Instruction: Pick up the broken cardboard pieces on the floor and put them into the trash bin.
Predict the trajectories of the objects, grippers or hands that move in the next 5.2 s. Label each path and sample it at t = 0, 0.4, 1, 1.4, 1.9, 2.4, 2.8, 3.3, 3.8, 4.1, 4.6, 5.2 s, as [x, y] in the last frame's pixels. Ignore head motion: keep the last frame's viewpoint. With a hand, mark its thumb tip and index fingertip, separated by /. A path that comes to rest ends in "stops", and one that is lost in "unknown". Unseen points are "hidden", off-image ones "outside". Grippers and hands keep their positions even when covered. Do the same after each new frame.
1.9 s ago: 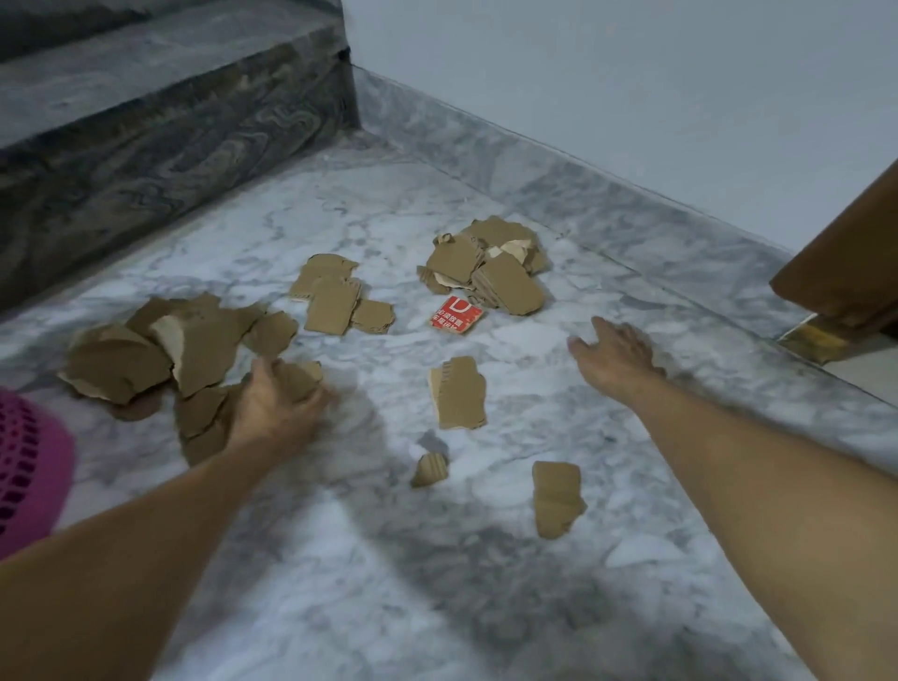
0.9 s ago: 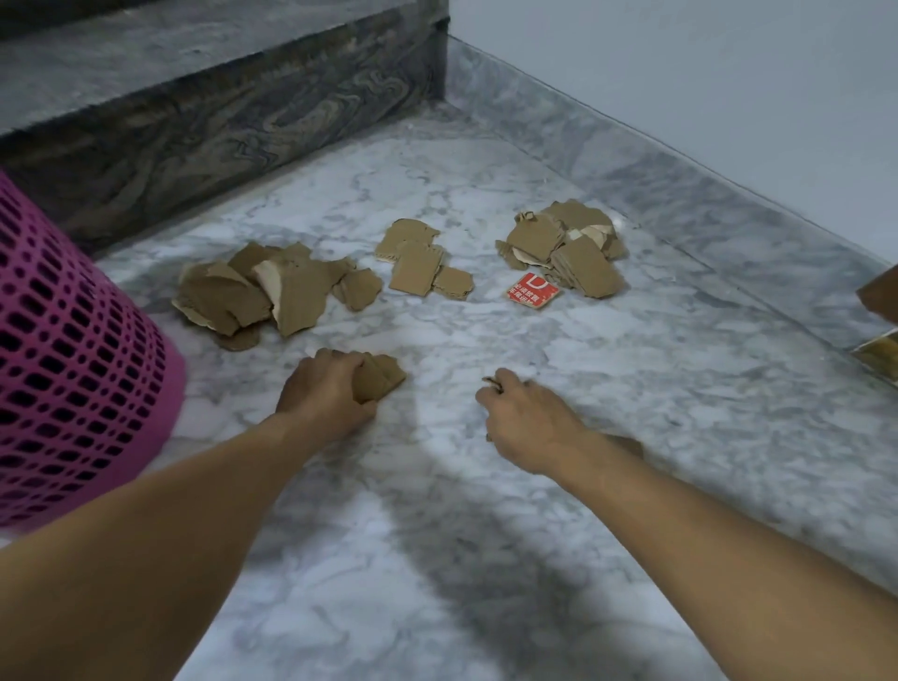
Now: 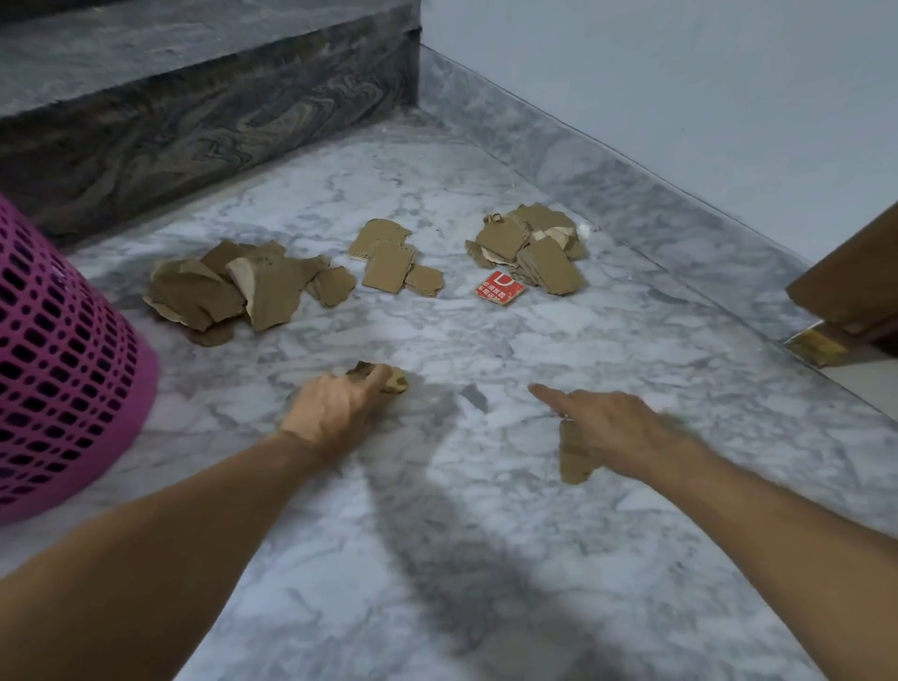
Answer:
bunch of brown cardboard scraps: [372, 382] [382, 405] [375, 416] [379, 416] [221, 301] outside outside hidden hidden hidden hidden hidden
small bunch of flat cardboard scraps: [578, 428] [571, 455] [570, 481] [573, 491] [448, 373] outside outside hidden hidden hidden hidden hidden
pile of large torn cardboard pieces: [239, 288] [239, 288] [239, 288] [239, 288] [239, 288] [239, 288] [239, 288] [239, 288] [239, 288] [248, 282] [265, 290] [322, 286]
pile of layered torn cardboard pieces: [529, 246] [529, 246] [529, 246] [529, 246] [529, 246] [529, 246] [529, 246] [529, 246] [529, 246] [528, 247] [525, 259] [451, 263]
left hand: [350, 439]/[375, 384] [409, 430]/[389, 367] [387, 430]/[348, 379] [389, 429]/[362, 385] [247, 309]/[200, 252] outside outside outside [264, 165]/[229, 164] [274, 245]/[216, 233] [291, 259]/[202, 259] [318, 271]/[262, 267]
right hand: [589, 428]/[534, 383] [558, 479]/[540, 411] [550, 478]/[575, 440] [552, 483]/[570, 470] [402, 349]/[430, 335] outside outside outside [465, 160]/[482, 169] [516, 214]/[527, 215] [490, 231]/[537, 231] [437, 259]/[452, 248]

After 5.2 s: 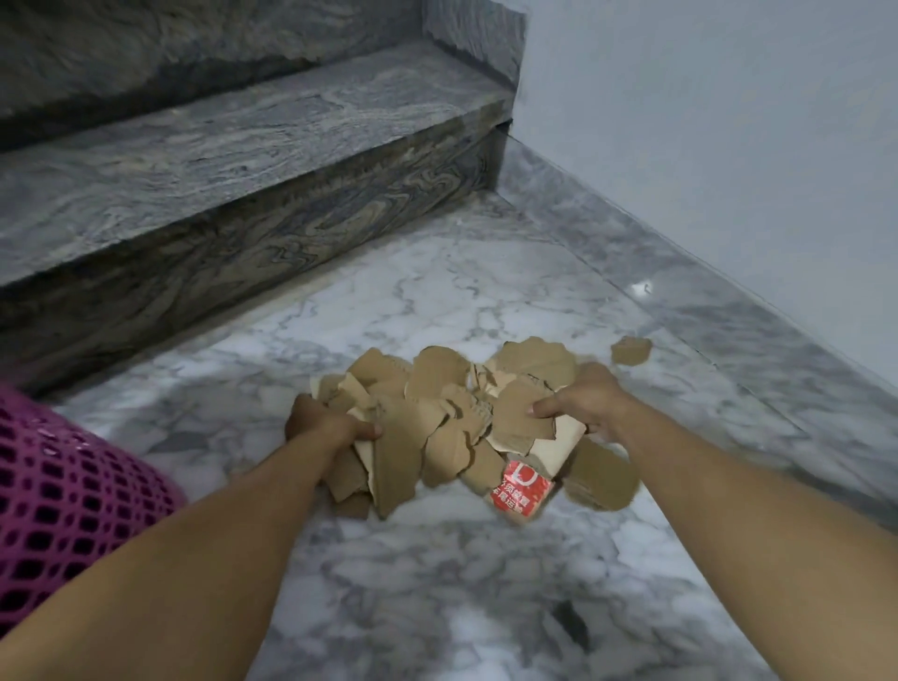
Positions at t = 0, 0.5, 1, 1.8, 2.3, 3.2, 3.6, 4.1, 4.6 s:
pile of large torn cardboard pieces: [386, 433] [336, 422] outside outside outside stops
pile of layered torn cardboard pieces: [533, 400] [535, 352] [139, 119] outside outside stops
cluster of flat brown cardboard pieces: [449, 393] [438, 426] [438, 426] [438, 426] [438, 426] [438, 426] [422, 426] [424, 394] [421, 393]
cardboard scraps with red label: [521, 489] [521, 489] [521, 489] [521, 489] [521, 489] [528, 498] [556, 501] [615, 369] [598, 374]
left hand: [385, 426]/[320, 406] [341, 393]/[293, 369] outside outside outside [398, 495]/[388, 438] [401, 451]/[371, 432] [410, 385]/[389, 360] [415, 389]/[402, 351]
right hand: [527, 421]/[542, 399] [526, 377]/[546, 337] outside/[42, 49] outside outside [512, 484]/[559, 461] [538, 494]/[572, 475] [615, 349]/[617, 351] [583, 367]/[601, 361]

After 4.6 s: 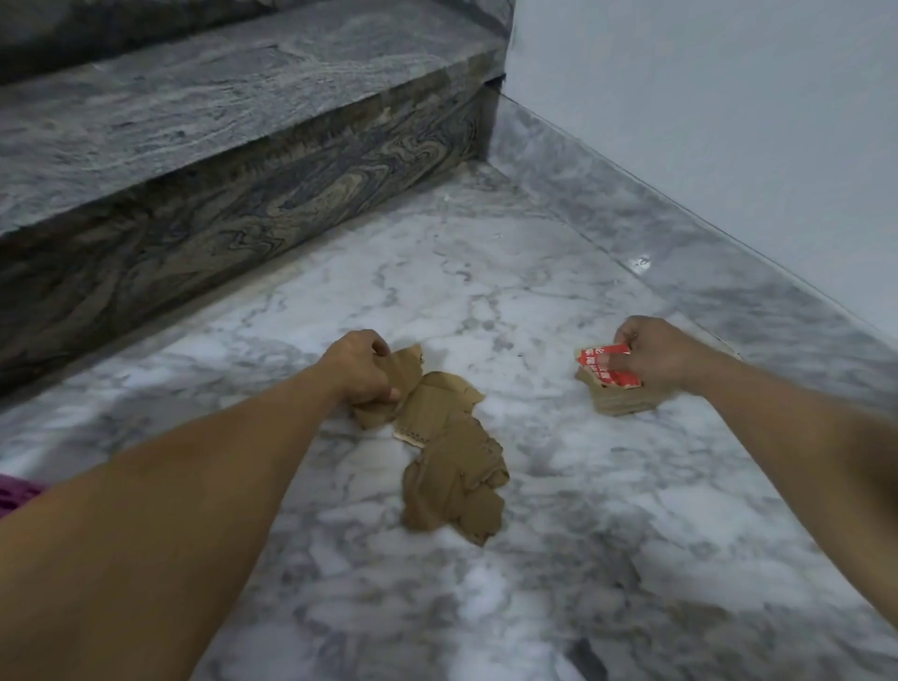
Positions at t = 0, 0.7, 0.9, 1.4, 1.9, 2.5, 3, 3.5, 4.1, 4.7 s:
cluster of flat brown cardboard pieces: [410, 393] [420, 400] [442, 405] [424, 421] [308, 392] hidden outside outside outside outside
cardboard scraps with red label: [610, 369] [443, 487] [448, 494] [458, 512] [495, 419] outside outside hidden hidden hidden
left hand: [401, 393]/[385, 349] [403, 402]/[392, 382] [430, 429]/[429, 361] [419, 445]/[405, 386] [282, 416]/[277, 390] unknown
right hand: [593, 361]/[613, 354] [474, 449]/[478, 417] [448, 476]/[485, 434] [445, 514]/[501, 459] [448, 490]/[486, 417] unknown

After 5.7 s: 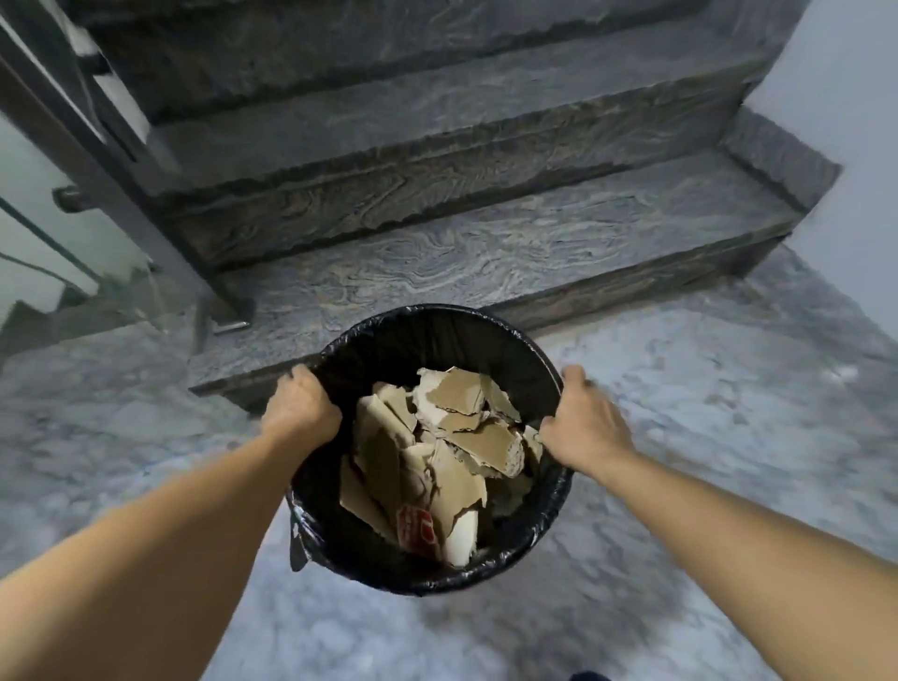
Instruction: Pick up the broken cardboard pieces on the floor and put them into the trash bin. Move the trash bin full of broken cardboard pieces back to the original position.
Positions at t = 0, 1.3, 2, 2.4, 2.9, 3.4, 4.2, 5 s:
pink trash bin with black liner: [429, 449] [662, 678] hidden outside [543, 537] [537, 504] [496, 535] [496, 535]
narrow pointed cardboard scrap: hidden [379, 426] [379, 426] [379, 426] [379, 426] [379, 426] [402, 413] [501, 416]
left hand: [326, 411]/[302, 382] [384, 422]/[368, 442] unknown
right hand: [549, 419]/[563, 384] outside unknown

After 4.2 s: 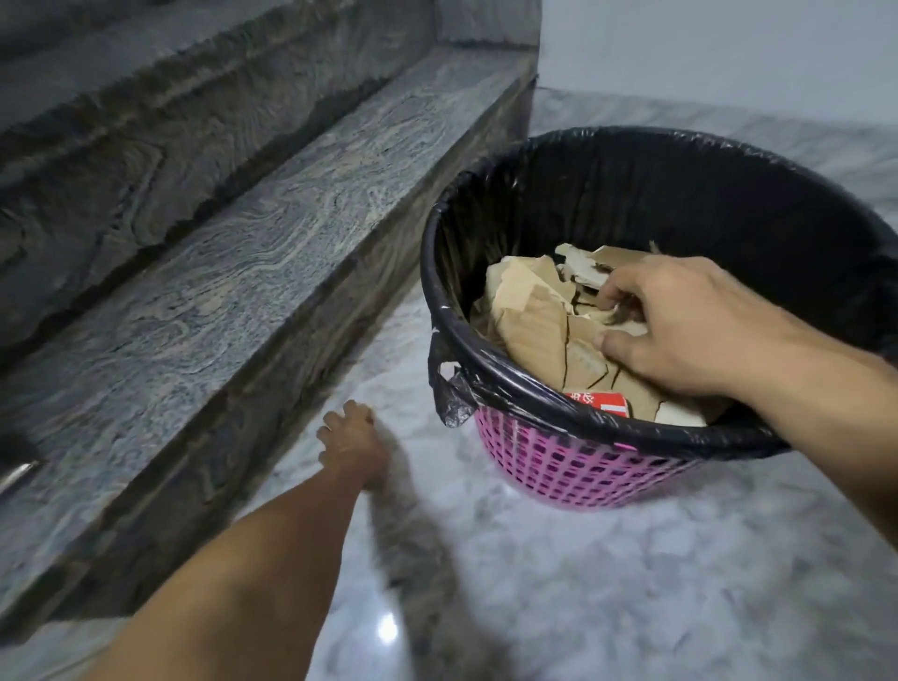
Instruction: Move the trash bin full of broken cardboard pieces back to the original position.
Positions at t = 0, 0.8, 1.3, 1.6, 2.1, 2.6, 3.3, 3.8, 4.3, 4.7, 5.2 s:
pink trash bin with black liner: [638, 316] [638, 316] [608, 343] [706, 293] hidden hidden hidden hidden hidden hidden hidden
narrow pointed cardboard scrap: [362, 421] [548, 184] [590, 319] stops
left hand: [371, 434]/[355, 418] [548, 208]/[556, 223] [436, 230]/[416, 223] [481, 209]/[473, 219] unknown
right hand: [590, 336]/[595, 304] [656, 306]/[636, 291] [824, 279]/outside outside unknown

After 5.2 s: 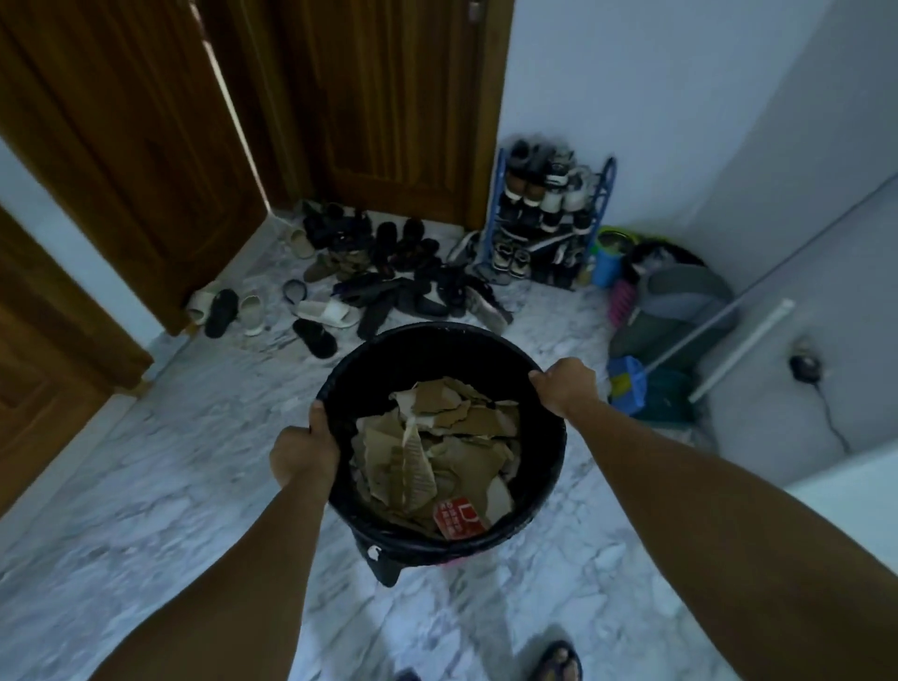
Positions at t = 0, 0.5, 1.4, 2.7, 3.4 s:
pink trash bin with black liner: [439, 445] [597, 412] [721, 371] [699, 429] [693, 430]
left hand: [314, 400]/[317, 448] [499, 348]/[488, 393] [642, 320]/[636, 344] [639, 407]/[642, 409] [662, 415]/[644, 410]
right hand: [531, 371]/[553, 393] [684, 371]/[700, 383] [809, 362]/[807, 371] [755, 436]/[756, 436] [745, 439]/[739, 429]

